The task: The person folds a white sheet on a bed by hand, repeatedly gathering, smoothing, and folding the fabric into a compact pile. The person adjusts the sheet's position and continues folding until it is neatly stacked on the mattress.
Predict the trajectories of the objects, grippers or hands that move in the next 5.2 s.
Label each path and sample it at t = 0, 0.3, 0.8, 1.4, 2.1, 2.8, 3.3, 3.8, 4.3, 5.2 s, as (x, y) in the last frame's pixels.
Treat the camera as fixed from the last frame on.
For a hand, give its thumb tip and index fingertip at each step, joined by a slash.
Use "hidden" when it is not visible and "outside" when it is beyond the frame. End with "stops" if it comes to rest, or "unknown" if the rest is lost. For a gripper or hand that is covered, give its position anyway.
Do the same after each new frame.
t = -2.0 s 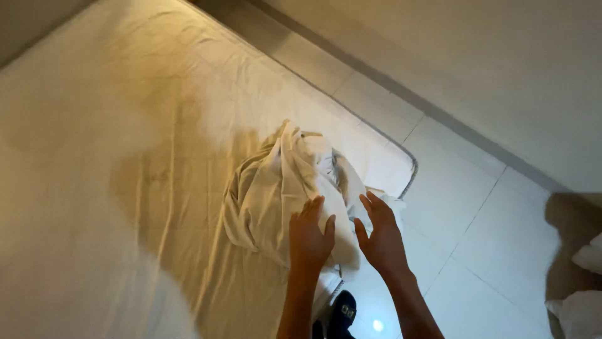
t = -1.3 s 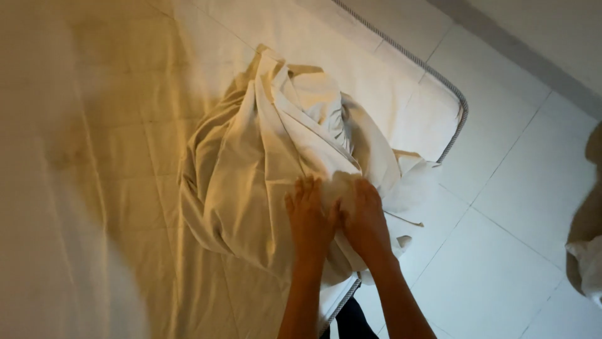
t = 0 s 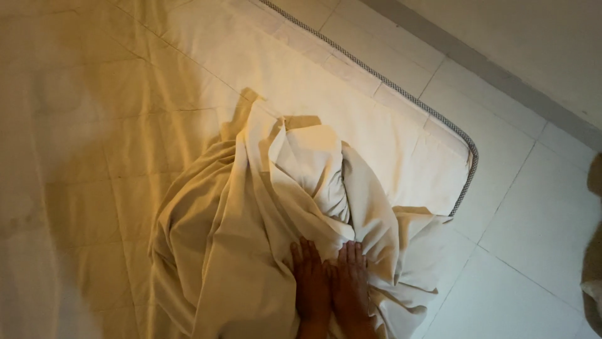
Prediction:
white bed sheet: (280, 226) (280, 226) (283, 233) (283, 249) (277, 278) (248, 307) outside outside outside (252, 319)
left hand: (326, 262)/(310, 243) (325, 262)/(311, 242) (329, 272)/(314, 250) (327, 286)/(309, 258) outside/(247, 337) outside outside outside outside outside
right hand: (329, 266)/(344, 245) (331, 265)/(344, 245) (334, 276)/(362, 256) (341, 295)/(349, 274) outside/(287, 327) outside outside outside outside outside

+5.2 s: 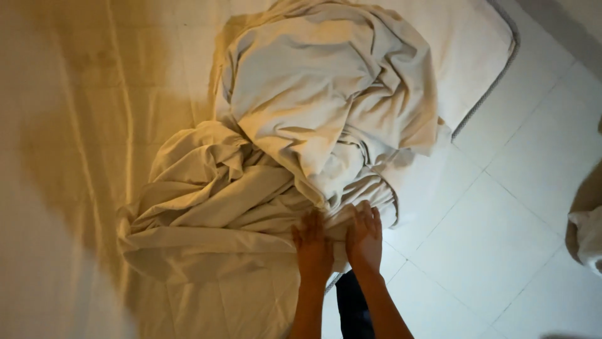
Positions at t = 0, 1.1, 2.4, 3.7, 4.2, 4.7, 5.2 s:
white bed sheet: (301, 151) (295, 156) (283, 171) (301, 151) (301, 155) (293, 152) (257, 176)
left hand: (330, 240)/(318, 214) (245, 249)/(237, 227) (161, 291)/(132, 276) (342, 216)/(330, 203) (337, 205)/(330, 199) (243, 230)/(238, 219) (134, 293)/(126, 281)
right hand: (352, 225)/(352, 205) (286, 226)/(286, 211) (185, 273)/(168, 257) (360, 225)/(358, 201) (335, 229)/(340, 203) (264, 237)/(261, 210) (140, 296)/(127, 271)

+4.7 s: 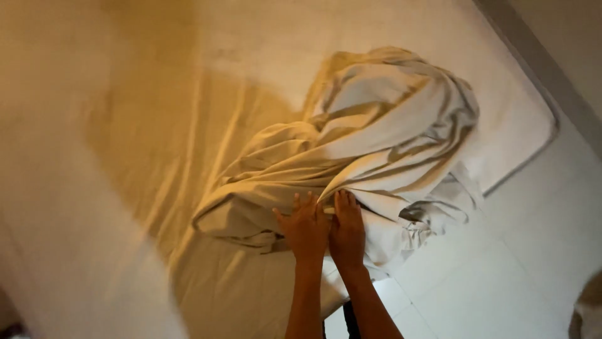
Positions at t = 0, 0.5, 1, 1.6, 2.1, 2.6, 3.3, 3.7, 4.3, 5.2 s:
white bed sheet: (362, 160) (338, 167) (334, 173) (348, 167) (348, 167) (348, 167) (338, 163) (340, 164) (371, 149) (390, 145)
left hand: (319, 204)/(314, 196) (224, 229)/(217, 218) (219, 233)/(199, 224) (314, 217)/(297, 201) (360, 214)/(344, 198) (377, 208)/(360, 193) (350, 199)/(326, 178) (340, 197)/(331, 183) (411, 135)/(402, 123) (473, 109)/(453, 93)
right hand: (335, 215)/(339, 193) (234, 229)/(231, 207) (223, 241)/(219, 218) (336, 224)/(339, 199) (377, 221)/(380, 195) (393, 207)/(396, 183) (358, 200)/(352, 175) (360, 185)/(358, 180) (438, 121)/(434, 116) (493, 99)/(487, 86)

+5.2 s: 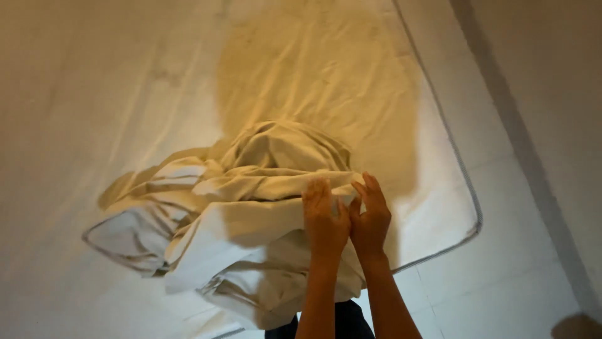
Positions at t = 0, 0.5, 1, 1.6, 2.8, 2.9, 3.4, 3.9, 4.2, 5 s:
white bed sheet: (254, 212) (233, 216) (230, 216) (239, 213) (284, 196) (279, 202) (263, 206) (260, 205) (259, 205) (305, 198)
left hand: (340, 200)/(326, 179) (229, 232)/(209, 220) (216, 231)/(211, 223) (247, 205)/(244, 196) (402, 143)/(390, 127) (384, 152)/(370, 138) (321, 195)/(301, 185) (328, 197)/(306, 181) (333, 185)/(323, 174) (460, 168)/(453, 164)
right hand: (358, 197)/(357, 183) (257, 220)/(249, 205) (236, 217)/(229, 207) (273, 192)/(266, 186) (430, 125)/(426, 114) (416, 129)/(410, 120) (345, 176)/(338, 157) (335, 175)/(324, 170) (350, 159)/(343, 153) (488, 139)/(481, 131)

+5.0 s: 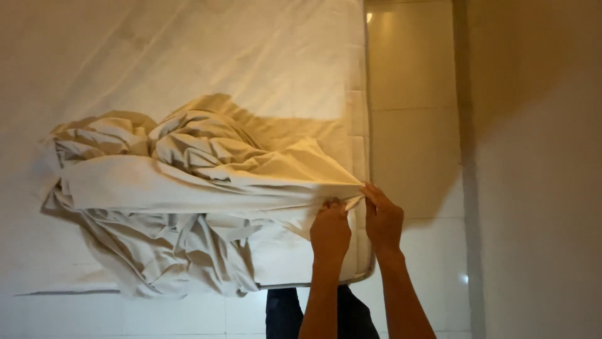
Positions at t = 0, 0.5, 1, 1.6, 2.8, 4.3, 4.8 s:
white bed sheet: (188, 193) (206, 197) (205, 200) (172, 196) stops
left hand: (341, 213)/(340, 208) (403, 235)/(399, 232) (364, 232)/(351, 215) (252, 227)/(231, 211) (68, 252)/(52, 236) outside outside
right hand: (366, 195)/(363, 185) (420, 214)/(419, 202) (382, 214)/(380, 197) (255, 225)/(252, 203) (60, 256)/(52, 221) outside outside

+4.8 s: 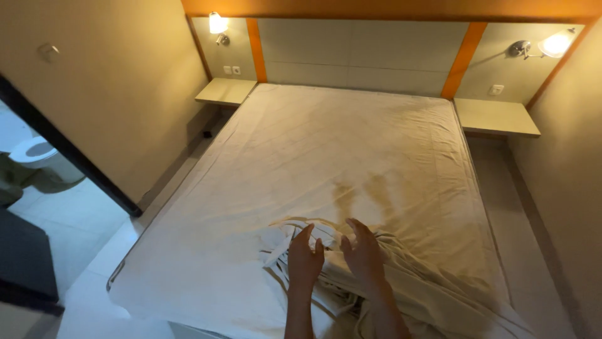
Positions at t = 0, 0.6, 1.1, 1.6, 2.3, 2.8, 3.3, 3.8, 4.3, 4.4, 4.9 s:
white bed sheet: (367, 278) (367, 278) (367, 278) (367, 278) (367, 278) (369, 287) (366, 289) (330, 287) stops
left hand: (320, 239)/(312, 224) (274, 226)/(267, 213) (275, 220)/(270, 208) (273, 218)/(269, 204) (241, 208)/(242, 195) (254, 210)/(256, 201) (252, 212)/(255, 201) (244, 204)/(250, 190) (217, 202)/(225, 189) (214, 202)/(221, 190) (204, 210)/(212, 197)
right hand: (344, 237)/(350, 219) (294, 228)/(300, 211) (290, 221)/(296, 206) (281, 216)/(287, 201) (247, 210)/(258, 198) (257, 211)/(270, 203) (257, 214)/(267, 204) (247, 206)/(258, 192) (220, 207)/(232, 195) (216, 207)/(228, 195) (209, 217)/(220, 204)

